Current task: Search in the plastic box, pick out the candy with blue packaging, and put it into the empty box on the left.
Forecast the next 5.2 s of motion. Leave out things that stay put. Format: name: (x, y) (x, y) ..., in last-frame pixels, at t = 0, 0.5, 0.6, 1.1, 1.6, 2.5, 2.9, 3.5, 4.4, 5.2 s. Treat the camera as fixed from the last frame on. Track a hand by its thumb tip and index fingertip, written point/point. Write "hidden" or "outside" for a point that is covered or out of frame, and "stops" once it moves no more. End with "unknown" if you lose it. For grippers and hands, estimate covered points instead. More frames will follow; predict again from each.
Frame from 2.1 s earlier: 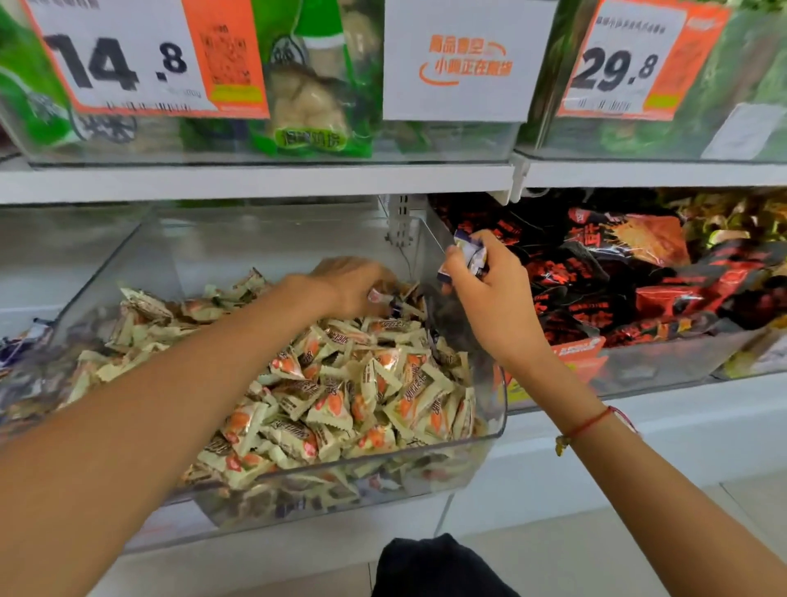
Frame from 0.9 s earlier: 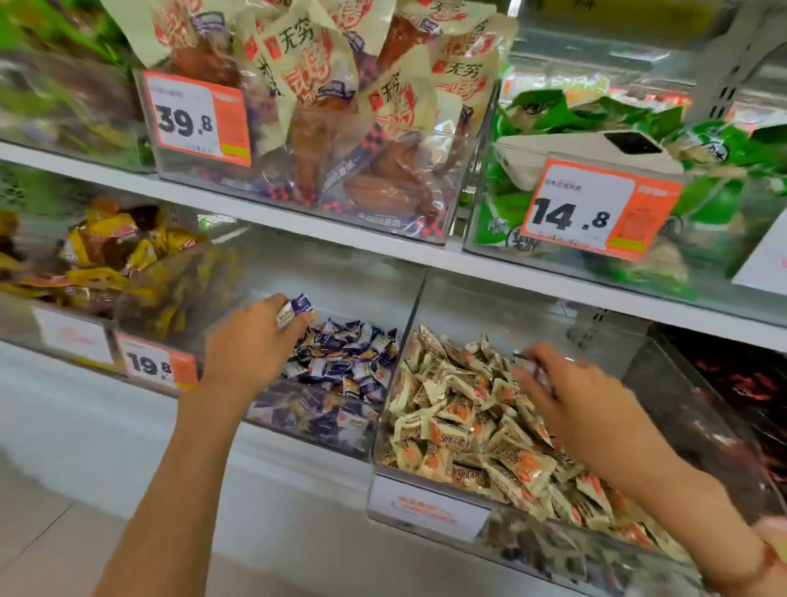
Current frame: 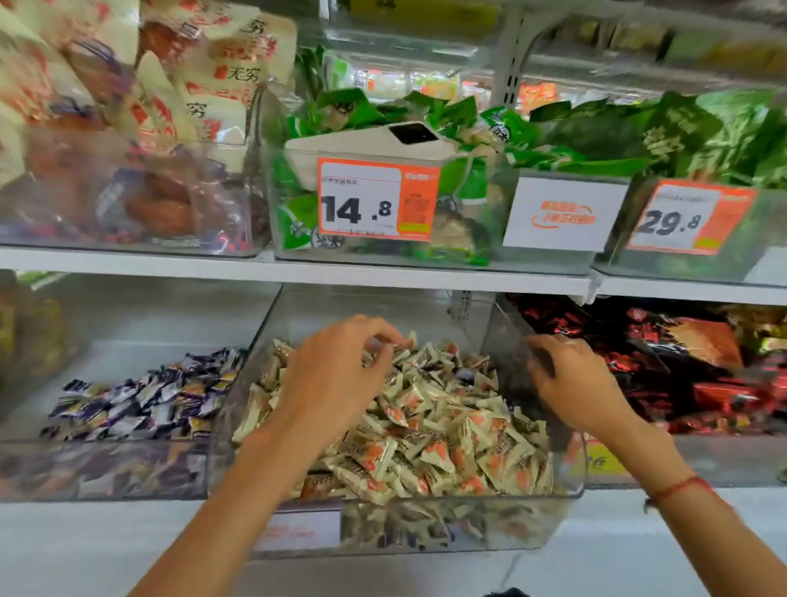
blue-wrapped candy: hidden hidden hidden (476, 333) (528, 352) (528, 355) (492, 324) (409, 326) (243, 330) hidden
blue-wrapped candy: hidden hidden hidden hidden hidden (411, 374) (360, 382) (360, 386) (129, 350) hidden
left hand: (396, 340)/(410, 337) (508, 417)/(502, 412) (515, 414)/(511, 400) (483, 350)/(482, 329) (399, 351)/(408, 341) (424, 387)/(419, 367) (372, 390)/(367, 360) (367, 389)/(368, 358) (140, 356)/(136, 332) (399, 475)/(418, 439)
right hand: (535, 369)/(531, 347) (536, 366)/(515, 346) (536, 365)/(515, 347) (479, 327)/(472, 332) (521, 346)/(527, 346) (517, 349)/(519, 336) (490, 343)/(481, 329) (426, 375)/(425, 379) (233, 345)/(221, 319) (411, 503)/(403, 460)

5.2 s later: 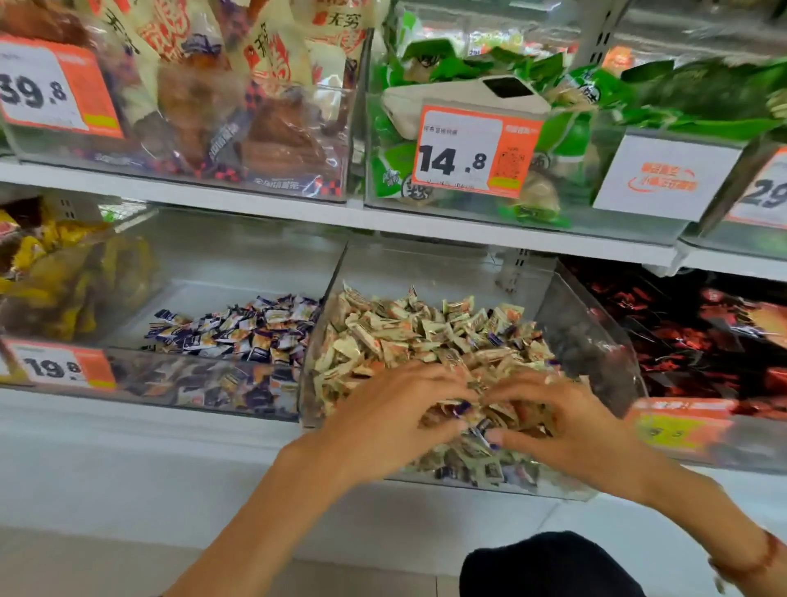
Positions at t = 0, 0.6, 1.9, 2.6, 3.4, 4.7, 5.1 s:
blue-wrapped candy: (469, 416) (458, 350) hidden hidden hidden hidden hidden
blue-wrapped candy: hidden hidden hidden (592, 287) (600, 316) (602, 306) (604, 306)
left hand: (469, 412)/(486, 384) (454, 360)/(465, 319) (463, 337)/(487, 333) (572, 313)/(576, 303) (495, 324)/(494, 317) (516, 364)/(508, 349) (422, 311)/(419, 292)
right hand: (484, 435)/(470, 402) (477, 362)/(452, 353) (593, 376)/(570, 362) (578, 293)/(556, 304) (594, 319)/(582, 305) (600, 308)/(590, 328) (611, 306)/(595, 317)

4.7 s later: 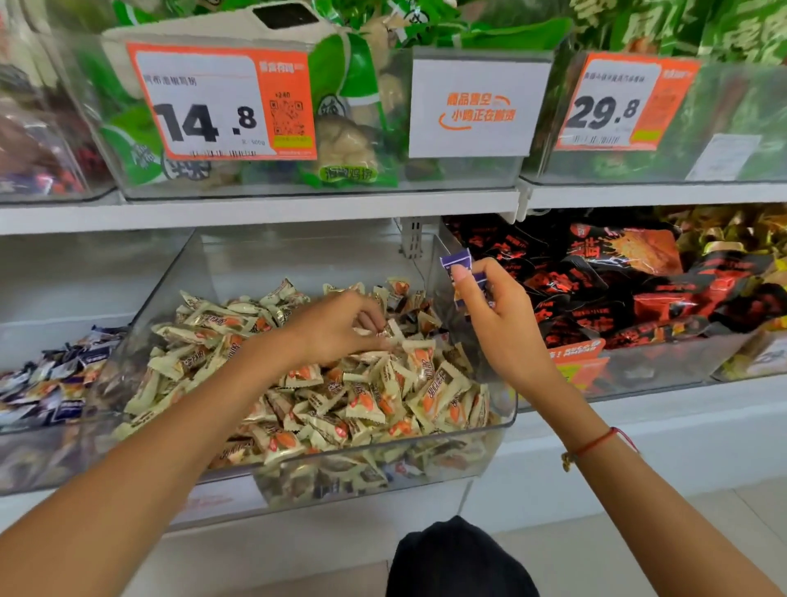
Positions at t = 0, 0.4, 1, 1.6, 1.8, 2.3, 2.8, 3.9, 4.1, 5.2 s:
blue-wrapped candy: (460, 267) (460, 267) (459, 271) (465, 274) (475, 272) (467, 277) (178, 286) hidden hidden hidden
left hand: (392, 346)/(387, 330) (279, 308)/(275, 286) (405, 346)/(401, 338) (443, 290)/(444, 281) (425, 330)/(441, 307) (432, 339)/(426, 334) (20, 315)/(5, 325) (430, 344)/(442, 331) (414, 348)/(413, 334) (296, 329)/(306, 310)
right hand: (456, 270)/(455, 293) (462, 267)/(458, 280) (452, 277)/(458, 277) (450, 276)/(443, 273) (465, 270)/(462, 276) (457, 274)/(456, 273) (160, 302)/(170, 281) (476, 319)/(451, 314) (474, 321)/(448, 317) (397, 347)/(361, 326)

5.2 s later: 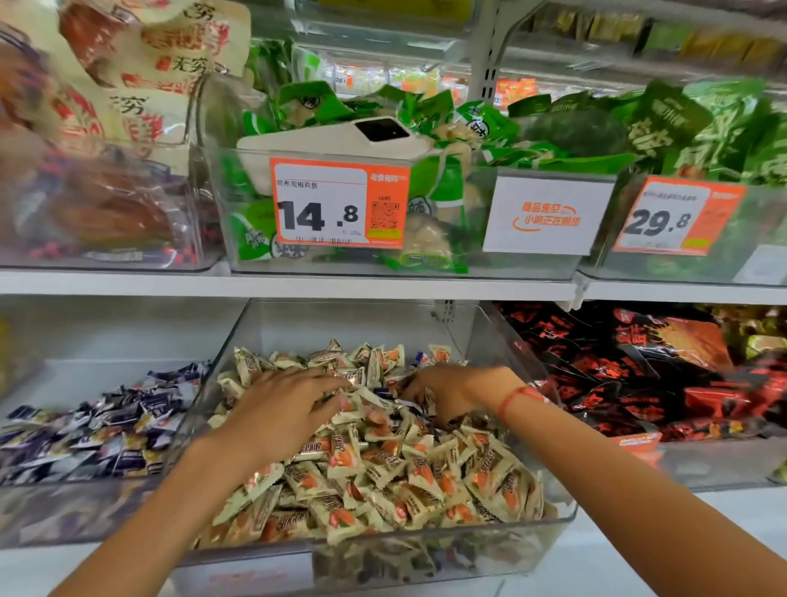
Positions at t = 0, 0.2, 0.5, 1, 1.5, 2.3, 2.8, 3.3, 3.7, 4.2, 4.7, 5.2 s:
blue-wrapped candy: hidden (416, 395) (422, 402) (454, 400) (344, 360) hidden hidden hidden hidden hidden hidden hidden
blue-wrapped candy: hidden hidden hidden hidden hidden hidden (419, 365) (419, 365) (413, 370) (429, 384) (453, 405) (516, 365)
left hand: (351, 396)/(357, 375) (361, 390)/(370, 366) (391, 375)/(407, 365) (386, 366)/(384, 368) (189, 328)/(197, 331) (216, 343)/(234, 323) (334, 421)/(348, 395) (330, 412)/(338, 398) (333, 418)/(341, 406) (342, 426)/(348, 401) (382, 422)/(404, 392) (400, 371)/(411, 354)
right hand: (439, 418)/(401, 392) (431, 408)/(396, 388) (422, 417)/(388, 394) (448, 399)/(431, 379) (347, 348)/(337, 335) (323, 406)/(303, 375) (357, 373)/(368, 352) (400, 415)/(375, 416) (429, 381)/(412, 353) (418, 391)/(387, 368) (435, 419)/(423, 401) (505, 371)/(500, 348)

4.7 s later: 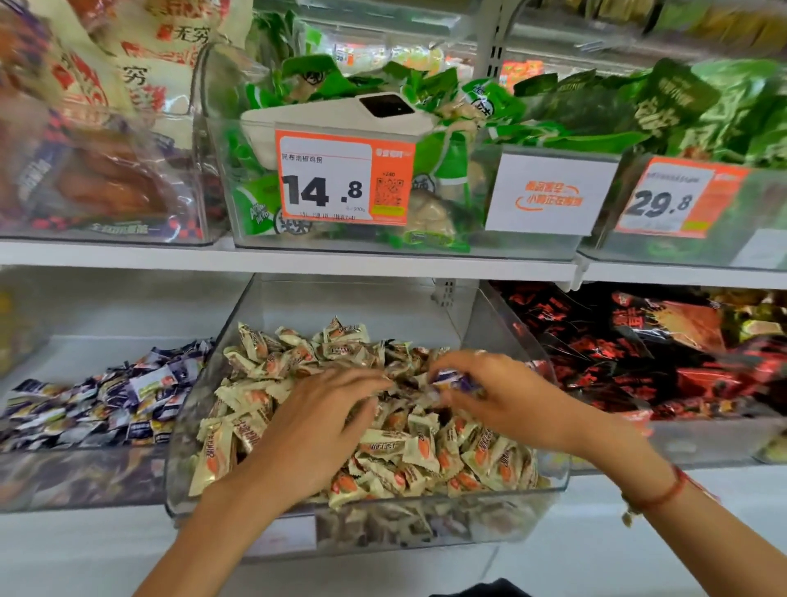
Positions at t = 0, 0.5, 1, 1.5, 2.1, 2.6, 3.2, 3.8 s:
blue-wrapped candy: (453, 380) (514, 342) (500, 360) (495, 360) (497, 360) (494, 362) (407, 354) (404, 340)
left hand: (383, 395)/(404, 367) (401, 348)/(412, 332) (396, 399)/(426, 393) (398, 342)/(407, 329) (423, 348)/(414, 352) (337, 368)/(334, 346) (312, 383)/(332, 343) (301, 392)/(321, 371)
right hand: (434, 393)/(422, 377) (503, 348)/(499, 326) (487, 365)/(475, 339) (486, 369)/(472, 347) (488, 367)/(477, 345) (473, 368)/(464, 347) (388, 358)/(378, 342) (388, 345)/(385, 328)

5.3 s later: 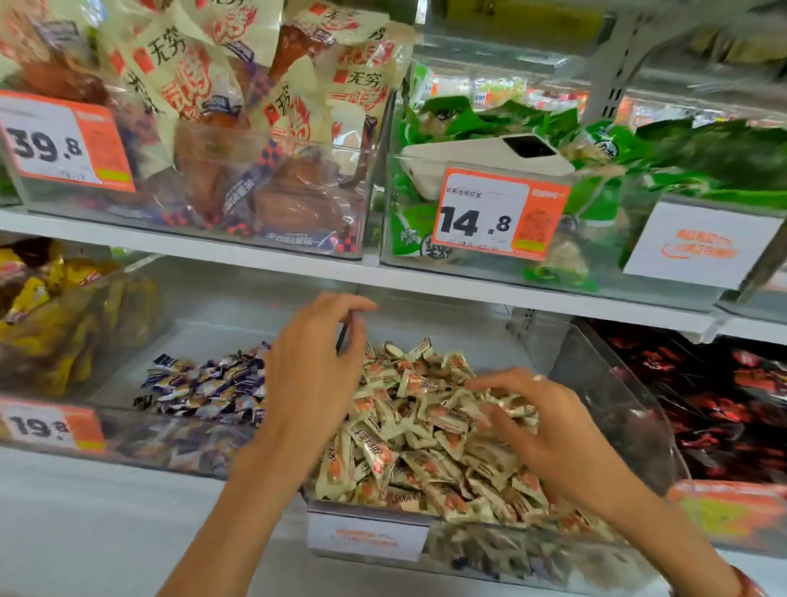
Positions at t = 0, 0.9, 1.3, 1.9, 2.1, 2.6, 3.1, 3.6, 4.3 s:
beige-wrapped candy: hidden hidden hidden (496, 353) (508, 411) (534, 445) hidden hidden hidden
blue-wrapped candy: hidden hidden hidden hidden hidden hidden (516, 437) (514, 393) (488, 378)
left hand: (362, 313)/(376, 297) (479, 391)/(462, 362) (461, 404)/(464, 400) (458, 379)/(461, 345) (506, 390)/(501, 335) (456, 397)/(486, 384) (477, 425)/(490, 405) (475, 380)/(476, 366) (465, 355)/(478, 345)
right hand: (480, 408)/(460, 390) (486, 365)/(477, 341) (497, 388)/(515, 389) (482, 388)/(487, 365) (472, 431)/(463, 383) (551, 457)/(531, 425) (514, 434)/(512, 422) (509, 389)/(517, 390) (503, 372)/(504, 371)

